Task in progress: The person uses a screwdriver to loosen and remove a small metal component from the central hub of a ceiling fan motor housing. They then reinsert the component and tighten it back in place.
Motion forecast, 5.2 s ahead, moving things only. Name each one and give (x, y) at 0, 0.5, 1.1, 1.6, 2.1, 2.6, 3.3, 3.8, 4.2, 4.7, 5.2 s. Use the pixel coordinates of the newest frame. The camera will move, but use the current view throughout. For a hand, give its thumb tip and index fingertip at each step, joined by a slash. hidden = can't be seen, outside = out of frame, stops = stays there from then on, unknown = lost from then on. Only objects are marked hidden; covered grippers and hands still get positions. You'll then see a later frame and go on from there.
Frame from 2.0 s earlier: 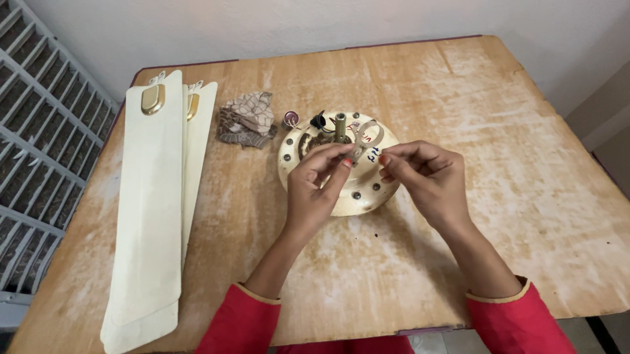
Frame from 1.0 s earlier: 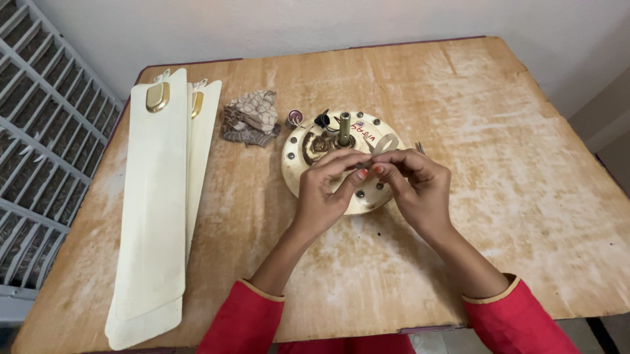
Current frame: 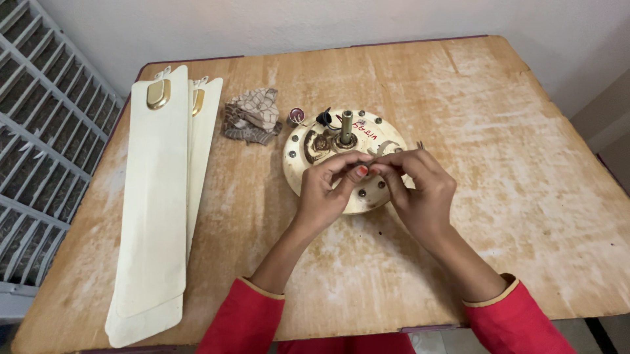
small translucent clamp bracket: (381, 154) (371, 164) (371, 162) (361, 160) (350, 141) (344, 132) (344, 134) (347, 133) stops
left hand: (365, 169)/(370, 158) (371, 184)/(364, 146) (371, 178)/(368, 147) (359, 173)/(362, 150) (346, 151)/(343, 131) (343, 142)/(337, 126) (345, 142)/(342, 124) (347, 143)/(342, 126) (350, 148)/(342, 126) (347, 147)/(344, 123) (352, 138)/(342, 123)
right hand: (380, 164)/(384, 159) (379, 170)/(377, 154) (384, 166)/(387, 154) (381, 169)/(377, 157) (366, 150)/(364, 139) (361, 141)/(357, 130) (363, 137)/(362, 123) (370, 137)/(365, 123) (372, 137)/(362, 118) (368, 141)/(361, 128) (367, 133)/(366, 124)

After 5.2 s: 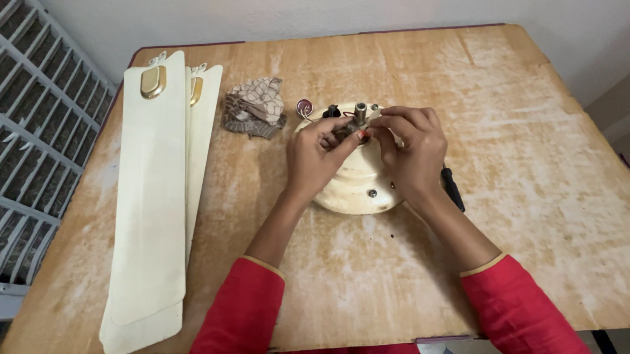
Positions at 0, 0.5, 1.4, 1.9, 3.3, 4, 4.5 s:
small translucent clamp bracket: (357, 128) (363, 123) (365, 120) stops
black-handled screwdriver: (447, 177) (447, 177) (444, 177) (443, 177) (421, 162) stops
right hand: (376, 128)/(376, 119) (374, 137)/(373, 129) (381, 137)/(387, 124) (439, 181)/(445, 170) (428, 167)/(429, 154) (426, 164)/(424, 158) (426, 164)/(423, 159)

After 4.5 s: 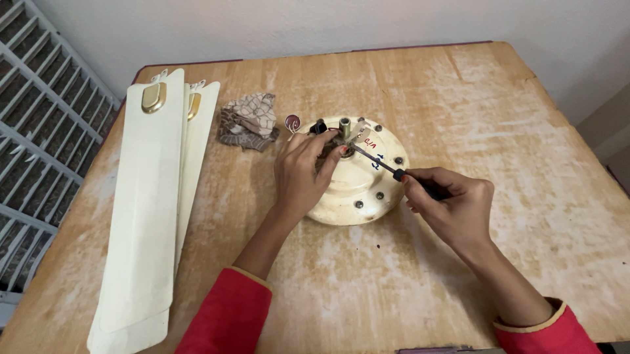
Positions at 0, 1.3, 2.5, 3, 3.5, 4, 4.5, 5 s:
left hand: (341, 149)/(334, 133) (342, 150)/(333, 135) (343, 147)/(331, 133) (343, 148)/(333, 134) (344, 148)/(333, 133) (342, 146)/(332, 133) (343, 147)/(333, 133) (351, 159)/(333, 133)

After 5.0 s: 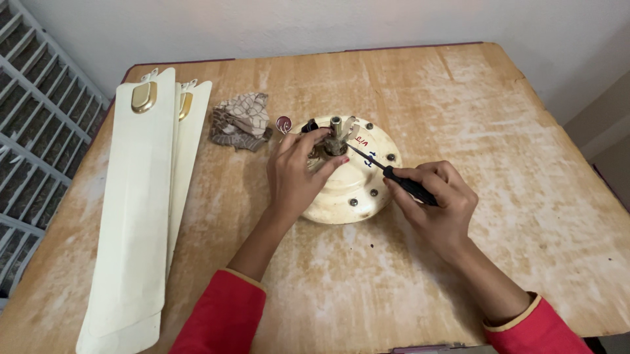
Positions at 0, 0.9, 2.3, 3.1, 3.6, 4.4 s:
right hand: (393, 182)/(398, 169) (397, 181)/(398, 167) (400, 172)/(405, 159) (400, 178)/(402, 161) (398, 172)/(406, 165) (397, 171)/(404, 162)

